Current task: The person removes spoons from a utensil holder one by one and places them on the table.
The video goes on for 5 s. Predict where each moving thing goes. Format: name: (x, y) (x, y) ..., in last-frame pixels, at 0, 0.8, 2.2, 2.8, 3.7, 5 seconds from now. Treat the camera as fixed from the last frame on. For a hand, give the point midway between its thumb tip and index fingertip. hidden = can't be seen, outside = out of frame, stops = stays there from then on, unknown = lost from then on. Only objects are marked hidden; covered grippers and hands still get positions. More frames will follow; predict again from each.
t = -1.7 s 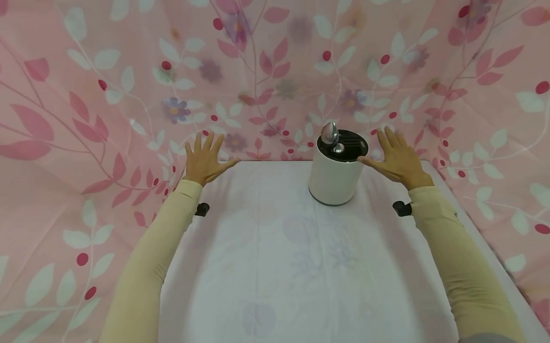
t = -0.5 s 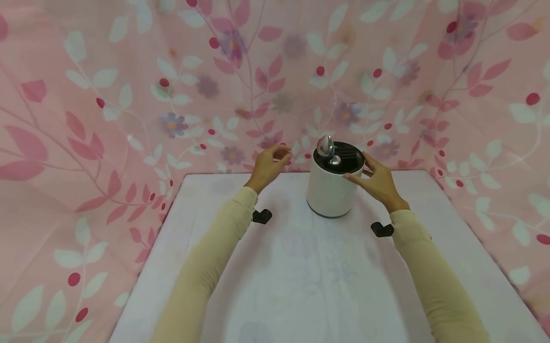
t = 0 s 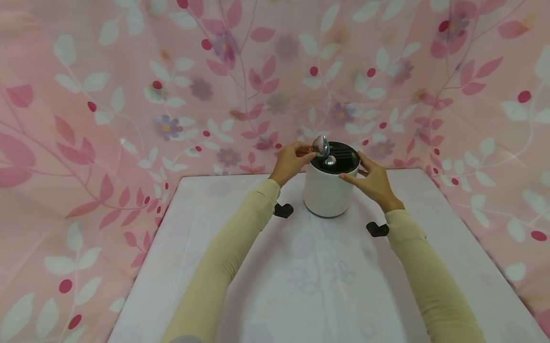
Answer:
silver spoon with black patterned handle: (321, 146) (322, 147) (337, 156) (338, 152) (338, 124) (271, 148)
left hand: (313, 150) (317, 149) (333, 158) (333, 152) (336, 104) (263, 124)

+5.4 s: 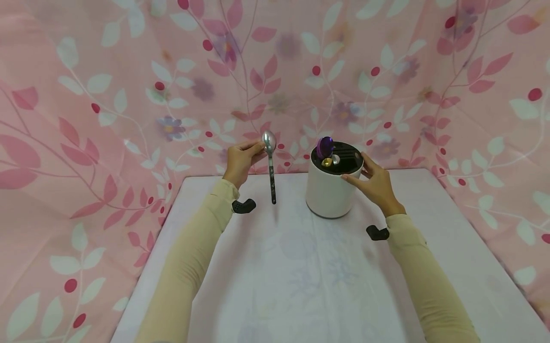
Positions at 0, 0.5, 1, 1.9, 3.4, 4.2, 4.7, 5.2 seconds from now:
silver spoon with black patterned handle: (272, 168) (275, 187) (281, 205) (283, 220) (284, 232) stops
left hand: (262, 142) (264, 160) (271, 179) (273, 196) (268, 205) (269, 183) (293, 154) (316, 148)

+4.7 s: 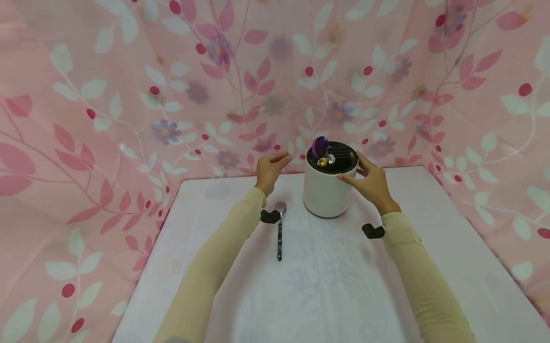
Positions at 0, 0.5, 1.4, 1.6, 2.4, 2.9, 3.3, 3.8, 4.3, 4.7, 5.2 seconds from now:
dark purple spoon with slim handle: (320, 148) (320, 148) (326, 145) (327, 144) (333, 145) (332, 143) (335, 143) (335, 137) (334, 126) (324, 121) (293, 137)
left hand: (288, 154) (310, 148) (319, 148) (324, 148) (332, 147) (335, 146) (333, 145) (332, 133) (329, 115) (315, 102) (284, 112)

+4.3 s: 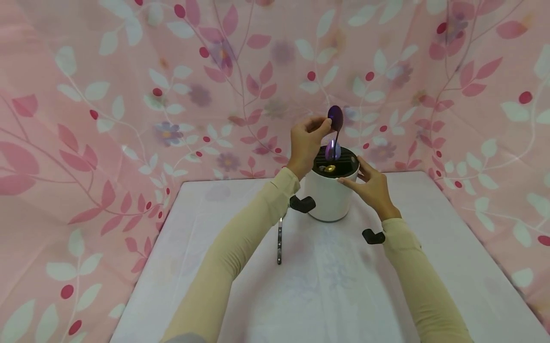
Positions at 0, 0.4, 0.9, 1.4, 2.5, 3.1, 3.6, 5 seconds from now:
dark purple spoon with slim handle: (336, 131) (325, 125) (294, 141) (264, 164) (255, 204) (260, 216) (261, 222) (262, 227)
left hand: (330, 119) (317, 106) (287, 116) (257, 138) (247, 175) (250, 188) (254, 194) (255, 201)

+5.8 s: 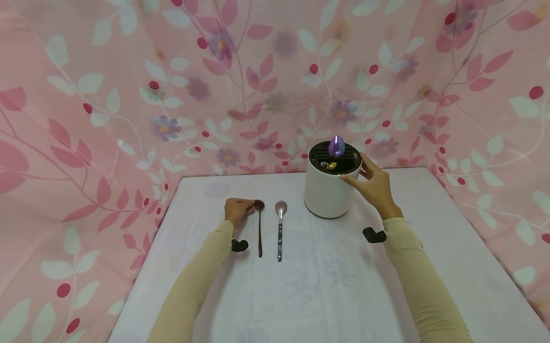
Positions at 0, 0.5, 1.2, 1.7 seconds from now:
left hand: (251, 202) (243, 203) (265, 169) (294, 147)

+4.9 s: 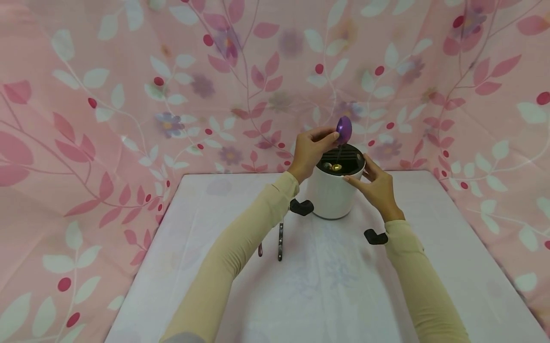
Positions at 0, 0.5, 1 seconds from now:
bright purple spoon with ornate handle: (342, 138) (344, 134) (333, 123)
left hand: (337, 131) (337, 120) (325, 104)

